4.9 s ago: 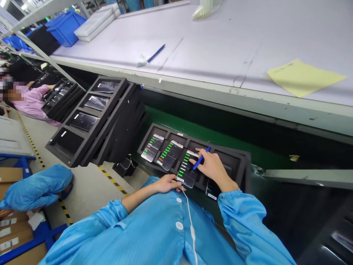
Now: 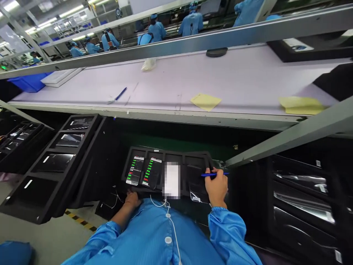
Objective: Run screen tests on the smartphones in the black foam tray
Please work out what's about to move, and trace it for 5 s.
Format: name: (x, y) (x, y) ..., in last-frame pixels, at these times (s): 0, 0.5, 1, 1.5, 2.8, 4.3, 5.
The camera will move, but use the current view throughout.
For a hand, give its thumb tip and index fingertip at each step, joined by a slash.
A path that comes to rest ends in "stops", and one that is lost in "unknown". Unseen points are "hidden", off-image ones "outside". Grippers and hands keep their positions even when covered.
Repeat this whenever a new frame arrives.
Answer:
blue pen: (213, 174) (197, 178) (184, 181) (182, 188) (184, 189) (203, 190) (201, 188)
left hand: (141, 201)/(136, 195) (139, 203)/(133, 191) (139, 203)/(133, 191) (139, 203)/(133, 191) (138, 203)/(132, 191) (156, 200)/(157, 203) (167, 201)/(167, 202)
right hand: (208, 170)/(211, 172) (188, 175)/(192, 177) (177, 180)/(180, 183) (176, 184)/(176, 180) (176, 186)/(179, 188) (194, 186)/(200, 190) (191, 183)/(198, 189)

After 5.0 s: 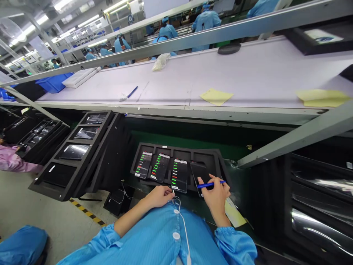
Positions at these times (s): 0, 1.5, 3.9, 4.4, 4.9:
blue pen: (211, 185) (215, 183) (221, 183) (239, 176) (234, 191)
white earphone cable: (179, 210) (178, 211) (174, 209) (163, 196) (148, 202)
left hand: (174, 195)/(174, 197) (176, 191)/(175, 196) (131, 166)/(133, 173) (129, 160)/(122, 169) (134, 171)/(131, 179)
right hand: (200, 179)/(207, 186) (201, 185)/(211, 183) (216, 176)/(222, 182) (223, 171)/(233, 177) (220, 180)/(237, 190)

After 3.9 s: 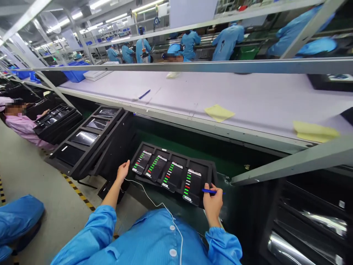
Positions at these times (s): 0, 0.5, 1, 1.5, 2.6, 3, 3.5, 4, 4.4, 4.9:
black foam tray of smartphones: (168, 172) (170, 170) (168, 170) (174, 174) (174, 176) (174, 174) (175, 174) (176, 177) (173, 178) (171, 177)
blue pen: (210, 191) (228, 188) (220, 200) (187, 203) (151, 189) (149, 187) (151, 188) (199, 208) (194, 207) (193, 206)
white earphone cable: (162, 204) (155, 192) (143, 196) (147, 205) (143, 204) (145, 204) (144, 204) (157, 210) (174, 215) (174, 222)
left hand: (131, 159)/(131, 166) (130, 153)/(123, 160) (133, 164)/(129, 171) (139, 161)/(137, 165) (141, 161)/(137, 165) (141, 161)/(138, 164) (141, 160)/(138, 164) (141, 159)/(136, 164) stops
right hand: (206, 183)/(211, 191) (214, 180)/(223, 188) (209, 187)/(223, 200) (181, 184)/(184, 188) (147, 181)/(149, 185) (144, 180)/(146, 184) (146, 181)/(147, 184) (188, 193)/(193, 198) (184, 194)/(187, 199) (185, 194)/(187, 199)

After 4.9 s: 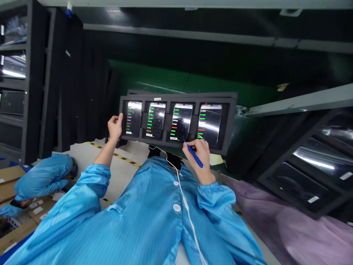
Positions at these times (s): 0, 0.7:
blue pen: (194, 155) (230, 161)
right hand: (185, 144)/(187, 148) (218, 148)/(220, 152)

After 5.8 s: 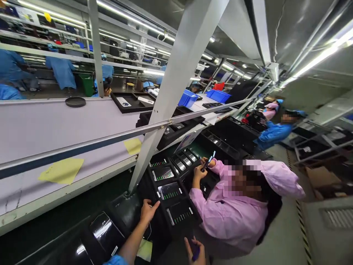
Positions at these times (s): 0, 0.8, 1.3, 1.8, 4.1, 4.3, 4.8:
black foam tray of smartphones: (170, 193) (170, 193) (166, 192) (163, 187) (163, 194) stops
blue pen: (196, 252) (198, 240) (189, 208) (186, 194) (179, 221) (153, 242) outside
white earphone cable: (149, 232) (152, 228) (157, 219) (155, 218) hidden outside outside
black foam tray of smartphones: (91, 243) (91, 243) (91, 243) (91, 243) (91, 243) (91, 243) outside
left hand: (160, 201)/(152, 203) (159, 193)/(153, 191) (158, 181)/(154, 189) (156, 183)/(149, 191) unknown
right hand: (186, 238)/(193, 242) (190, 225)/(195, 228) (184, 198)/(184, 197) (179, 185)/(180, 187) (173, 211)/(173, 211) (146, 235)/(145, 234) outside/(114, 259)

